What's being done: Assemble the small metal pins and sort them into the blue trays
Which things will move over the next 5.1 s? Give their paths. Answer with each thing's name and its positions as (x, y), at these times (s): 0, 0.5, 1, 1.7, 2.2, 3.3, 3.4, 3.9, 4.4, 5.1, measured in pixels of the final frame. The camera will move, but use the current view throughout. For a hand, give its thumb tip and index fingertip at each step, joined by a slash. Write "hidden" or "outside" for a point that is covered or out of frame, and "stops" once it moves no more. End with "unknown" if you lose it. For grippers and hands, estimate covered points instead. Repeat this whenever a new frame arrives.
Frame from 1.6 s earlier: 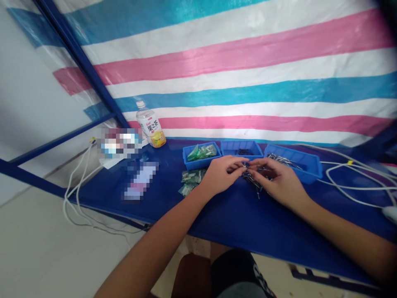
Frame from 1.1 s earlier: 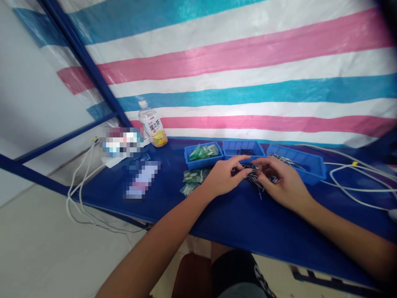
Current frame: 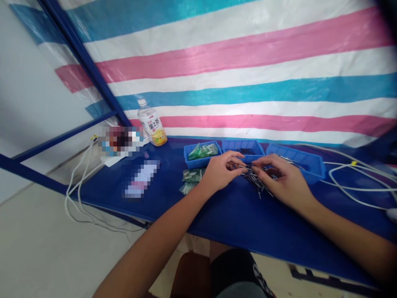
small metal pin: (248, 165) (248, 169) (252, 166) (248, 167) (249, 166) (277, 156) (277, 156) hidden hidden hidden
left hand: (247, 171)/(245, 159) (244, 173)/(251, 162) (250, 169)/(251, 162) (247, 167)/(252, 163) (247, 169)/(248, 167) (240, 175)/(244, 172) (236, 173)/(244, 173) (239, 166)/(249, 167) (250, 168)/(254, 167) (252, 171)/(258, 164)
right hand: (255, 169)/(253, 165) (251, 175)/(253, 172) (256, 170)/(253, 164) (250, 176)/(246, 171) (253, 171)/(249, 170) (280, 150)/(268, 163) (279, 150)/(267, 163) (270, 157)/(262, 166) (250, 176)/(254, 174) (255, 171)/(256, 168)

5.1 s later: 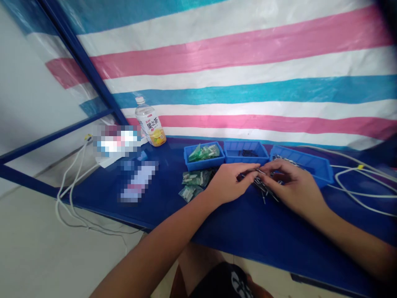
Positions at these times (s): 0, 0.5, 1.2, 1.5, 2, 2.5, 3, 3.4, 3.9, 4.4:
pile of small metal pins: (263, 185) (263, 185) (263, 185) (263, 185) (266, 183) (265, 180) (260, 176) (255, 177) stops
small metal pin: (259, 170) (255, 170) (255, 169) (260, 164) (283, 158) hidden hidden hidden hidden hidden
left hand: (258, 175)/(263, 167) (252, 174)/(252, 156) (254, 173)/(256, 162) (259, 178)/(258, 168) (275, 216)/(282, 198) (282, 215)/(287, 204) (252, 191)/(259, 189) (247, 183)/(249, 181) (244, 178)/(247, 178) (253, 178)/(254, 170)
right hand: (260, 174)/(261, 172) (259, 175)/(258, 163) (256, 179)/(251, 177) (260, 171)/(257, 174) (284, 153)/(277, 164) (289, 155)/(281, 165) (280, 160)/(274, 170) (257, 183)/(253, 175) (257, 183)/(251, 183) (261, 173)/(261, 167)

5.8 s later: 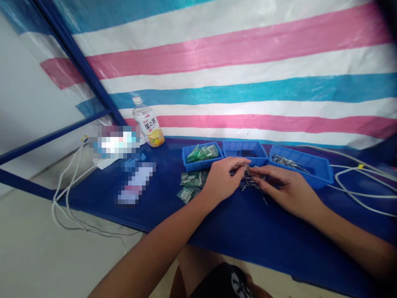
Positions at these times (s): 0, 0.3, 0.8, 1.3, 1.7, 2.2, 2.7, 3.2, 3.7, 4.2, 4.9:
small metal pin: (247, 168) (249, 170) (253, 172) (255, 173) (258, 172) (254, 171) (251, 171) (253, 170) (284, 152) hidden hidden
left hand: (246, 168)/(253, 160) (240, 165)/(243, 144) (249, 174)/(253, 160) (253, 179)/(258, 161) (256, 177)/(260, 173) (253, 175)/(259, 170) (250, 175)/(247, 172) (247, 174)/(255, 168) (258, 196)/(259, 176) (245, 176)/(251, 174) (244, 171)/(251, 159)
right hand: (256, 180)/(248, 173) (258, 178)/(253, 175) (259, 176)/(257, 173) (257, 182)/(258, 180) (262, 176)/(261, 172) (258, 179)/(253, 174) (258, 176)/(254, 173) (255, 181)/(253, 182) (277, 155)/(274, 161) (271, 158)/(266, 168) (265, 166)/(261, 171)

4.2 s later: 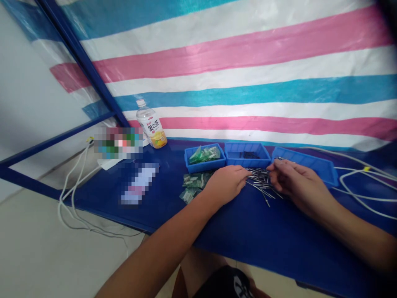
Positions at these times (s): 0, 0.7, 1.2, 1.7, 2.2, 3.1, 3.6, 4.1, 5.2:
small metal pin: hidden (244, 170) (256, 173) (259, 174) (257, 172) (260, 171) (262, 174) (261, 172) (271, 155)
left hand: (248, 178)/(253, 175) (246, 172)/(254, 160) (252, 178)/(262, 161) (256, 179)/(258, 154) (255, 178)/(250, 162) (262, 178)/(260, 162) (265, 182)/(263, 175) (262, 178)/(262, 175) (257, 189)/(259, 179)
right hand: (273, 160)/(269, 170) (268, 168)/(264, 173) (260, 179)/(259, 174) (259, 181)/(264, 176) (260, 180)/(259, 167) (261, 177)/(258, 177) (260, 181)/(260, 181) (260, 181)/(254, 179) (269, 164)/(267, 171)

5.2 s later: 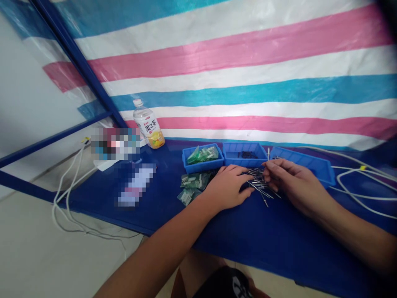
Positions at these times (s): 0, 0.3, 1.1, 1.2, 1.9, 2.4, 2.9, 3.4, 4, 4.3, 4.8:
small metal pin: (269, 155) (285, 152) hidden hidden hidden hidden hidden hidden hidden hidden hidden
left hand: (255, 189)/(256, 179) (258, 191)/(254, 181) (244, 182)/(249, 182) (244, 179)/(249, 179) (251, 179)/(257, 170) (254, 175)/(259, 170) (260, 177)/(258, 166) (257, 178)/(264, 171) (254, 178)/(247, 171) (254, 176)/(250, 170) (251, 174)/(250, 153)
right hand: (267, 164)/(265, 171) (282, 153)/(278, 162) (276, 158)/(269, 168) (275, 158)/(267, 168) (259, 178)/(258, 175) (259, 180)/(258, 176) (260, 181)/(259, 169) (260, 178)/(262, 177) (257, 180)/(258, 175) (257, 179)/(256, 177) (256, 179)/(251, 177)

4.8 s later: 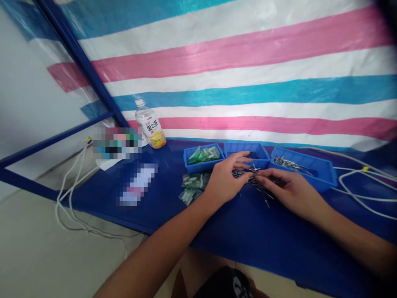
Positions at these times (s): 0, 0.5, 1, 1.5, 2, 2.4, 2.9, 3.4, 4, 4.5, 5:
small metal pin: (254, 170) (295, 155) hidden hidden hidden hidden hidden hidden hidden hidden hidden
left hand: (252, 174)/(252, 154) (250, 185)/(254, 178) (242, 175)/(250, 174) (253, 175)/(261, 163) (250, 178)/(262, 163) (256, 179)/(261, 168) (258, 179)/(264, 172) (253, 177)/(252, 159) (253, 179)/(256, 164) (256, 175)/(257, 159) (257, 172)/(254, 158)
right hand: (258, 179)/(252, 177) (286, 154)/(278, 163) (277, 159)/(269, 168) (261, 176)/(258, 173) (260, 179)/(258, 175) (260, 182)/(260, 176) (259, 178)/(261, 177) (258, 181)/(256, 176) (259, 180)/(259, 177) (257, 180)/(251, 178) (259, 175)/(255, 177)

